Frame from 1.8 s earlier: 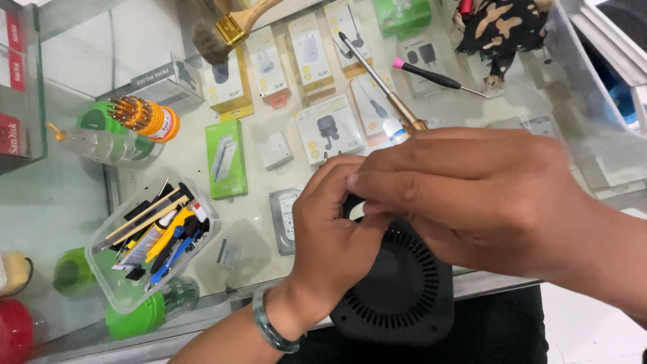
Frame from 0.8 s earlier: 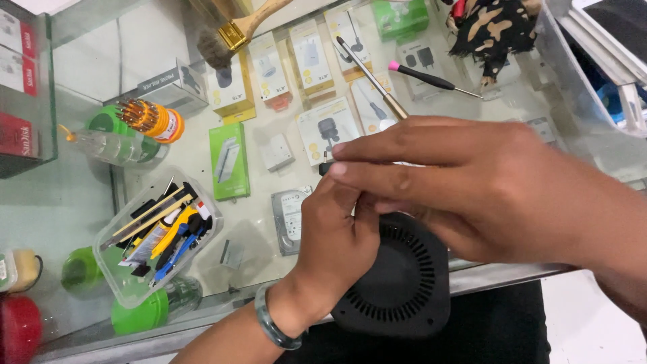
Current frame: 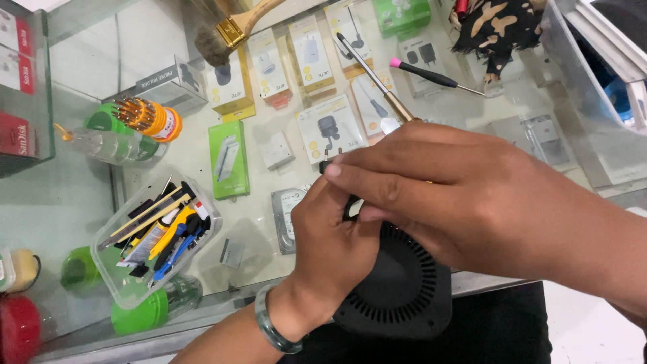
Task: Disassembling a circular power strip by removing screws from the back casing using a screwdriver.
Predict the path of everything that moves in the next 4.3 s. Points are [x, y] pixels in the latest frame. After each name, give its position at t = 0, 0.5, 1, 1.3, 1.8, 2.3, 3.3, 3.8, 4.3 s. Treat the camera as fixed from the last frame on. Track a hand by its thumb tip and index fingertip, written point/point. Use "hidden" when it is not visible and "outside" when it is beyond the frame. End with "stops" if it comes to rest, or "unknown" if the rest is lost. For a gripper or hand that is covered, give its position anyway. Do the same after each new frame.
black round power strip: [392, 269] [391, 269] [389, 268] [391, 269] [389, 269] [375, 265] [325, 220] [285, 183] [311, 100]
clear-handled screwdriver with red collar: hidden hidden hidden [394, 185] [391, 188] [389, 191] [521, 128] [440, 99] [373, 170]
left hand: [376, 191]/[374, 163] [384, 188]/[383, 164] [371, 190]/[395, 174] [382, 193]/[383, 181] [376, 189]/[401, 183] [353, 199]/[346, 194] [276, 196]/[277, 151] [226, 183]/[211, 132] [270, 152]/[260, 118]
right hand: [370, 209]/[336, 180] [361, 194]/[372, 171] [370, 180]/[365, 167] [364, 205]/[384, 171] [373, 170]/[379, 159] [373, 220]/[394, 181] [574, 129]/[569, 118] [466, 143]/[458, 123] [380, 175]/[376, 150]

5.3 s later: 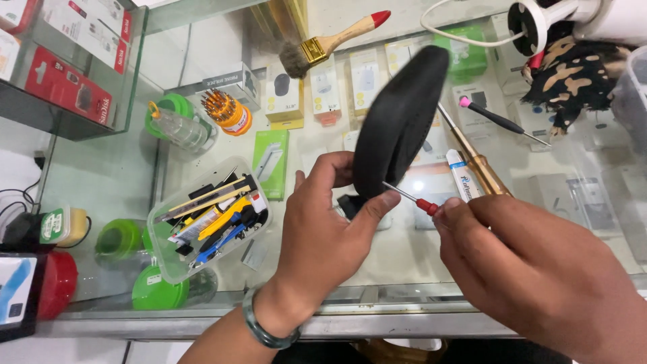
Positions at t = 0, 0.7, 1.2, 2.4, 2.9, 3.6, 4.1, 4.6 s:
black round power strip: [398, 123] [391, 123] [384, 125] [387, 129] [380, 133] [356, 148] [358, 145] [366, 133]
clear-handled screwdriver with red collar: [440, 213] [428, 214] [416, 219] [422, 216] [420, 211] [419, 220] [408, 213] [418, 214]
left hand: [394, 196]/[365, 166] [382, 195]/[369, 164] [367, 201]/[352, 171] [374, 194]/[360, 171] [378, 200]/[365, 184] [374, 216]/[362, 195] [369, 213]/[368, 194] [372, 208]/[363, 193]
right hand: [447, 225]/[455, 215] [434, 226]/[469, 243] [411, 232]/[448, 242] [408, 208]/[425, 240] [408, 215]/[413, 205] [418, 227]/[423, 215] [417, 220]/[404, 199] [417, 208]/[413, 235]

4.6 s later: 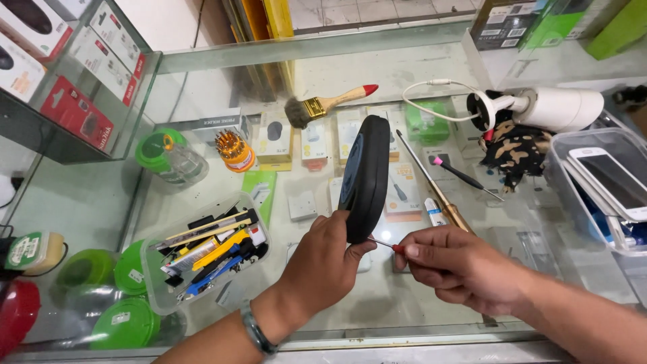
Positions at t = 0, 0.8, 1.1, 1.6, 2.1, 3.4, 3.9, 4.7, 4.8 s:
clear-handled screwdriver with red collar: [406, 252] [410, 255] [413, 244] [412, 253] [415, 248] [412, 249] [418, 258] stops
left hand: [368, 245]/[359, 231] [369, 245]/[351, 227] [379, 251]/[357, 238] [371, 249]/[352, 230] [372, 245]/[357, 232] [376, 250]/[355, 227] [385, 255]/[368, 233] stops
right hand: [407, 247]/[402, 271] [407, 243]/[405, 273] [405, 248]/[418, 238] [404, 259]/[412, 253] [402, 258]/[419, 246] [399, 258]/[413, 233] [411, 240]/[423, 281] [417, 251]/[419, 272] [421, 243]/[424, 283]

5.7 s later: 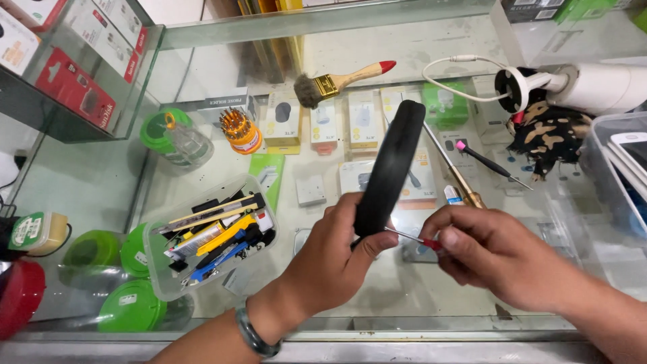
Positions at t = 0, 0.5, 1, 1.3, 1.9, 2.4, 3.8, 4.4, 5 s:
black round power strip: [390, 168] [402, 207] [389, 204] [374, 190] [376, 193] [379, 196] [395, 175] [384, 185] [379, 176]
clear-handled screwdriver with red collar: [439, 247] [503, 220] [486, 221] [440, 260] [469, 263] [461, 261] [441, 265] [437, 261] [438, 251]
left hand: [393, 234]/[384, 212] [340, 195]/[377, 203] [324, 180]/[362, 189] [316, 165]/[345, 177] [316, 163]/[337, 180] [315, 167]/[338, 184] [376, 239]/[388, 229] [377, 250]/[380, 233] [379, 246]/[375, 228]
right hand: [440, 231]/[435, 258] [497, 232]/[512, 206] [481, 238]/[489, 211] [444, 269]/[439, 253] [474, 272]/[476, 269] [466, 268]/[488, 279] [440, 268]/[439, 290] [434, 254]/[445, 254] [429, 259]/[438, 249]

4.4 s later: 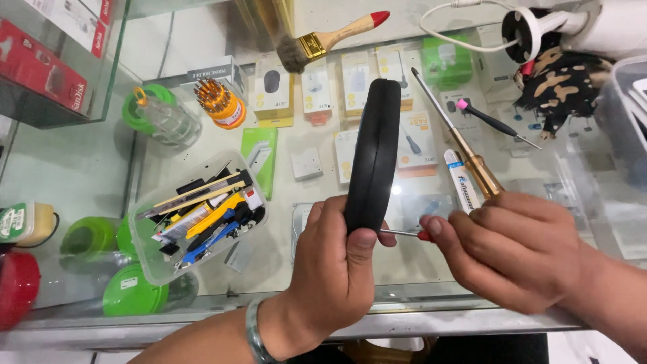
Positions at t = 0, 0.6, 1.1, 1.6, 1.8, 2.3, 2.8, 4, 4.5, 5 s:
black round power strip: [373, 156] [367, 146] [369, 147] [365, 143] [364, 142] [356, 147] [357, 154] [360, 142] [355, 142] [346, 128]
clear-handled screwdriver with red collar: [433, 237] [435, 225] [439, 227] [435, 229] [434, 219] [428, 229] [421, 228] [434, 210] [425, 210] [418, 184]
left hand: [366, 228]/[371, 209] [369, 223]/[366, 203] [370, 226]/[370, 201] [366, 219]/[372, 208] [366, 217]/[369, 199] [364, 226]/[355, 209] [349, 213]/[360, 201] [361, 213]/[361, 193] [357, 215]/[357, 194] [340, 183]/[358, 180]
right hand: [429, 229]/[441, 228] [424, 234]/[434, 223] [417, 240]/[441, 215] [444, 229]/[454, 221] [431, 232]/[434, 216] [423, 235]/[432, 231] [412, 239]/[427, 226] [438, 212]/[437, 204] [425, 202]/[438, 211] [418, 185]/[433, 172]

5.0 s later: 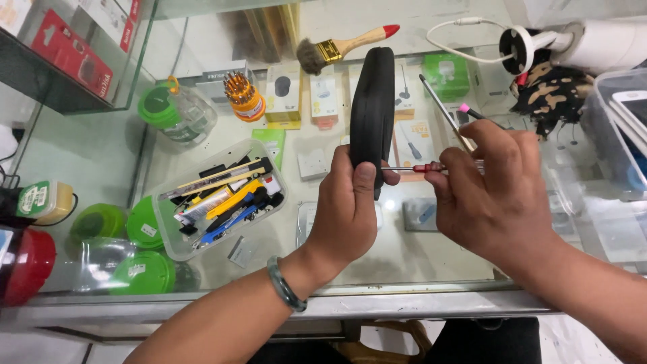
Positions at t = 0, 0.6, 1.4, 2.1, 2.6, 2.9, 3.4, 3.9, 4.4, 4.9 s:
black round power strip: [372, 116] [364, 59] [362, 68] [373, 73] [383, 77] [375, 82] [396, 92] [416, 109] [422, 108] [405, 123]
clear-handled screwdriver with red collar: [433, 168] [431, 94] [423, 122] [422, 133] [419, 138] [415, 140] [417, 139] [460, 131] [449, 147] [559, 62]
left hand: [366, 163]/[379, 165] [347, 86]/[366, 91] [345, 105]/[360, 101] [350, 113]/[363, 106] [360, 120]/[373, 113] [349, 117]/[367, 114] [345, 101]/[372, 129] [341, 102]/[371, 126] [341, 102]/[373, 130] [348, 86]/[355, 124]
right hand: [434, 167]/[446, 158] [408, 93]/[427, 74] [413, 126]/[438, 125] [417, 131]/[424, 144] [418, 127]/[434, 143] [418, 128]/[426, 146] [418, 158]/[457, 132] [492, 150]/[537, 122] [475, 166]/[511, 154] [603, 36]/[615, 20]

